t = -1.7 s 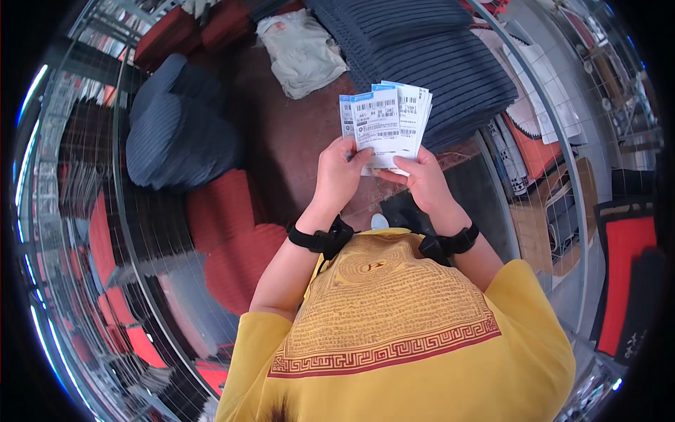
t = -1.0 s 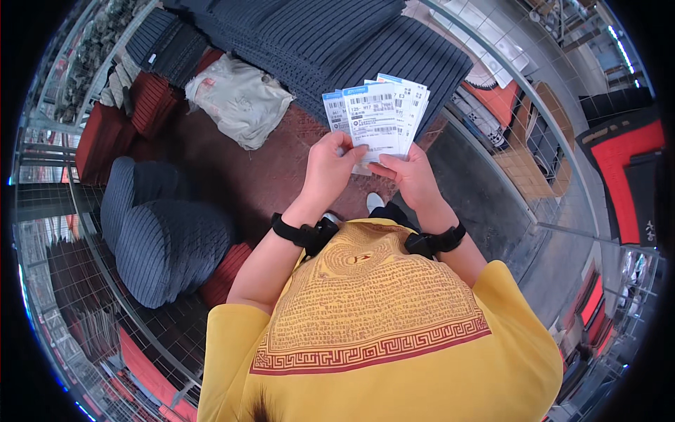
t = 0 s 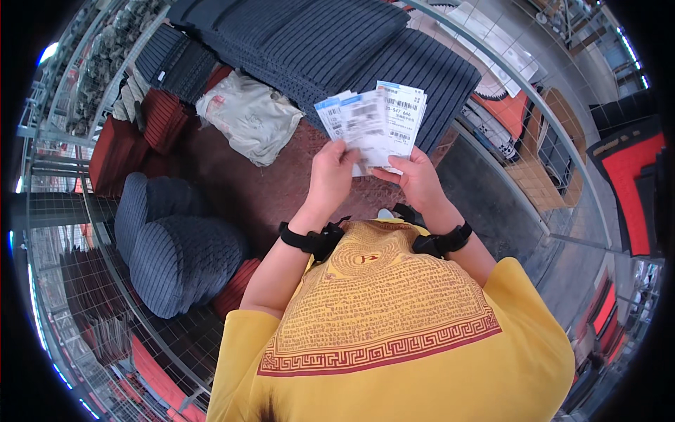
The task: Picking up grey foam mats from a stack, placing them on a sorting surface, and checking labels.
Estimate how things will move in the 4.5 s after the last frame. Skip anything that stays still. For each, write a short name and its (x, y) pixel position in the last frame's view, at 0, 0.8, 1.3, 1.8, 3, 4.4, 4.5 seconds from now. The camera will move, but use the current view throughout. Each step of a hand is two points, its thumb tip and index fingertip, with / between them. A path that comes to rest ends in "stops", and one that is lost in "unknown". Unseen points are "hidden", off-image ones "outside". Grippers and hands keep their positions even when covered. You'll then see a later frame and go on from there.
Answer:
stack of white shipping labels: (384, 124) (381, 126) (385, 126) (383, 123) (397, 130) stops
left hand: (355, 154)/(352, 143) (361, 153)/(358, 152) (340, 151)/(345, 148) (358, 151)/(359, 147) (328, 139)/(326, 123) (339, 140)/(341, 142) (333, 138)/(337, 140)

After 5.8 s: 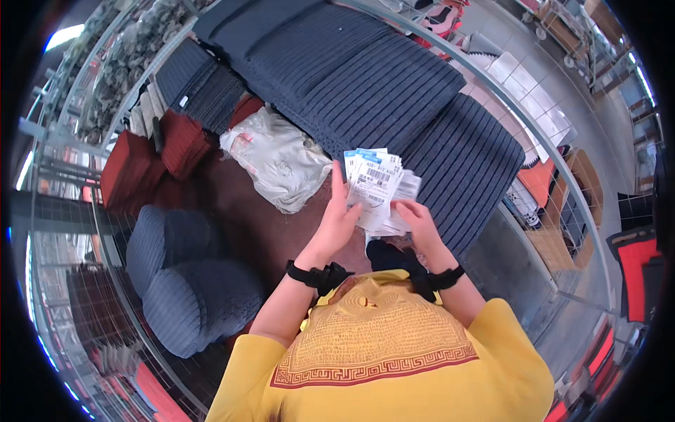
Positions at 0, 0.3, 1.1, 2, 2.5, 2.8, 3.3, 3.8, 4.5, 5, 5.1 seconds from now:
stack of white shipping labels: (380, 190) (358, 169) (457, 159) (356, 131) (355, 130) (359, 124) (365, 121) (374, 120) (386, 119) (382, 123) (382, 124)
batch of grey ribbed mats: (459, 169) (459, 169) (459, 169) (411, 138) (414, 142) (413, 141) (422, 142) (424, 144) (433, 148) stops
left hand: (358, 204)/(344, 165) (349, 186)/(342, 156) (355, 158)/(338, 149) (382, 174)/(361, 142) (399, 178)/(382, 144) (393, 169)/(356, 147) (394, 172)/(390, 147) (396, 170)/(374, 141) (389, 166)/(387, 147) (381, 168)/(380, 152) (378, 160)/(376, 151)
right hand: (399, 212)/(393, 200) (359, 191)/(356, 189) (458, 169)/(455, 169) (366, 130)/(369, 133) (364, 128)/(366, 133) (366, 124)/(367, 129) (372, 119)/(374, 125) (380, 118)/(382, 124) (393, 117)/(395, 122) (388, 122)/(390, 128) (389, 123)/(391, 128)

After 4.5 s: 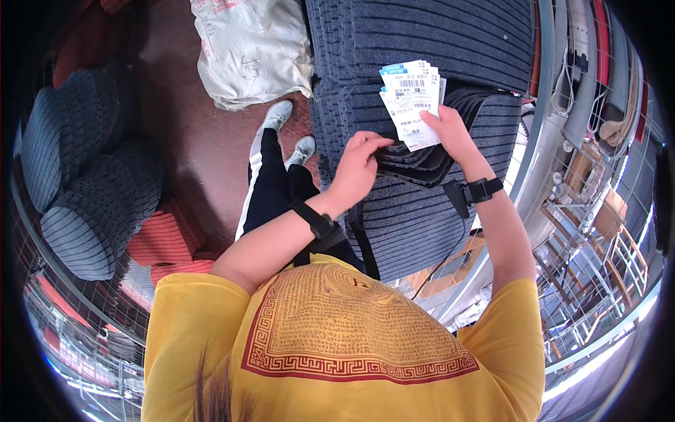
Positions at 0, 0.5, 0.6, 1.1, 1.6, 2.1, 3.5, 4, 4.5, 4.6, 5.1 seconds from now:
stack of white shipping labels: (412, 102) (405, 102) (405, 102) (418, 106) (395, 98) (397, 96) (392, 92) (390, 90) stops
batch of grey ribbed mats: (427, 200) (422, 197) (422, 197) (424, 204) (416, 201) (413, 201) (414, 188) (408, 193) stops
left hand: (373, 159)/(390, 142) (363, 153)/(378, 138) (367, 140)/(374, 127) (345, 104)/(344, 95) (384, 112)/(377, 112) (372, 103)/(368, 102) (364, 7)/outside (379, 97)/(367, 98) (321, 90)/(333, 76) (356, 97)/(351, 94) (325, 87)/(324, 85)
right hand: (422, 114)/(416, 113) (414, 113)/(407, 112) (413, 114)/(407, 112) (425, 118)/(419, 117) (405, 113)/(401, 110) (403, 109)/(397, 107) (402, 105)/(391, 104) stops

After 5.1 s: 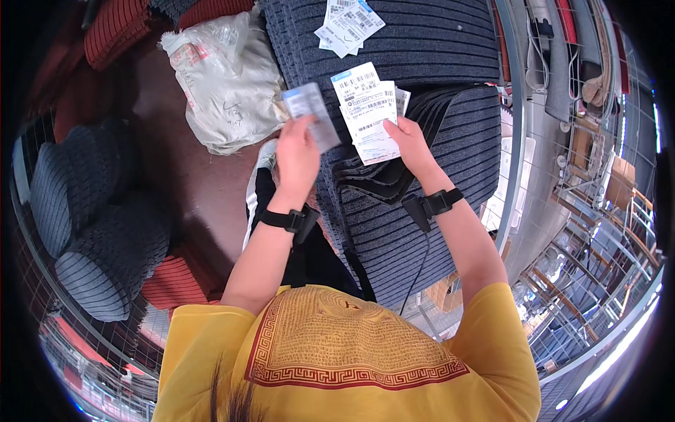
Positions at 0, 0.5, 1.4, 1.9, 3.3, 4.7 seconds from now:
stack of white shipping labels: (370, 113) (371, 116) (367, 125) (366, 118) (379, 109) (426, 125)
small bunch of white shipping labels: (348, 25) (348, 25) (348, 25) (354, 23) (346, 39) (346, 39)
batch of grey ribbed mats: (409, 213) (409, 213) (408, 205) (409, 210) (417, 218) (428, 224)
left hand: (308, 122)/(307, 120) (307, 131)/(295, 103) (350, 140)/(354, 126) (328, 12)/(324, 2) (368, 210)/(387, 188) (362, 168)/(349, 142)
right hand: (385, 124)/(376, 124) (385, 125)/(376, 124) (380, 128)/(379, 129) (378, 136)/(370, 131) (389, 123)/(382, 121) (433, 143)/(427, 139)

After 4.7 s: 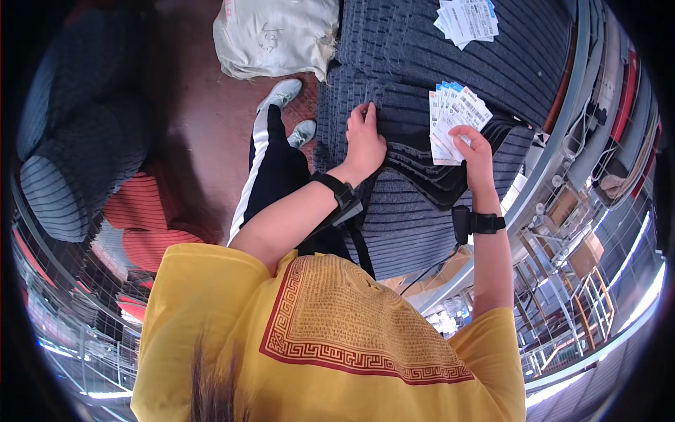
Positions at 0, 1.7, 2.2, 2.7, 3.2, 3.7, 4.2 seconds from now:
stack of white shipping labels: (456, 120) (465, 127) (464, 128) (457, 129) (488, 101) (317, 183) (299, 144)
batch of grey ribbed mats: (422, 211) (430, 211) (429, 209) (421, 210) (409, 174) (400, 108) (424, 92)
left hand: (375, 134)/(372, 104) (382, 128)/(373, 112) (384, 127)/(392, 122) (366, 120)/(369, 101) (366, 68)/(363, 83) (368, 26)/(359, 24) (483, 37)/(461, 33)
right hand: (455, 139)/(451, 133) (464, 147)/(461, 142) (463, 148)/(461, 144) (455, 149)/(452, 145) (470, 119)/(486, 101) (311, 190)/(327, 178) (298, 144)/(303, 132)

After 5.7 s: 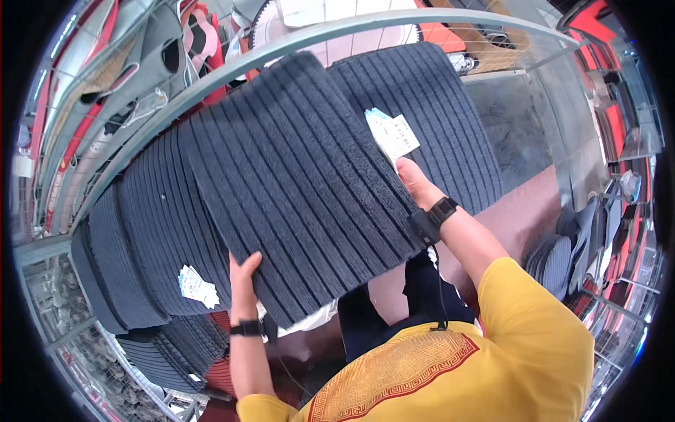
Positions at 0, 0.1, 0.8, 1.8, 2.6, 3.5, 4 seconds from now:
stack of white shipping labels: (391, 134) (394, 134) (510, 133) (407, 198) (470, 171) (443, 209) (429, 229)
small bunch of white shipping labels: (197, 286) (197, 286) (197, 286) (197, 286) (239, 270) (277, 242) (400, 199)
batch of grey ribbed mats: (301, 190) (301, 195) (415, 157) (464, 110) (472, 82) (458, 104) (450, 115)
left hand: (258, 257)/(245, 237) (263, 272)/(248, 251) (399, 243)/(358, 227) (449, 189)/(440, 182) (256, 253)/(245, 278) (290, 234)/(288, 221) (402, 180)/(404, 182)
right hand: (384, 164)/(372, 158) (387, 165)/(376, 159) (505, 156)/(491, 156) (411, 189)/(408, 188) (472, 161)/(470, 159) (449, 193)/(449, 191) (436, 210)/(436, 210)

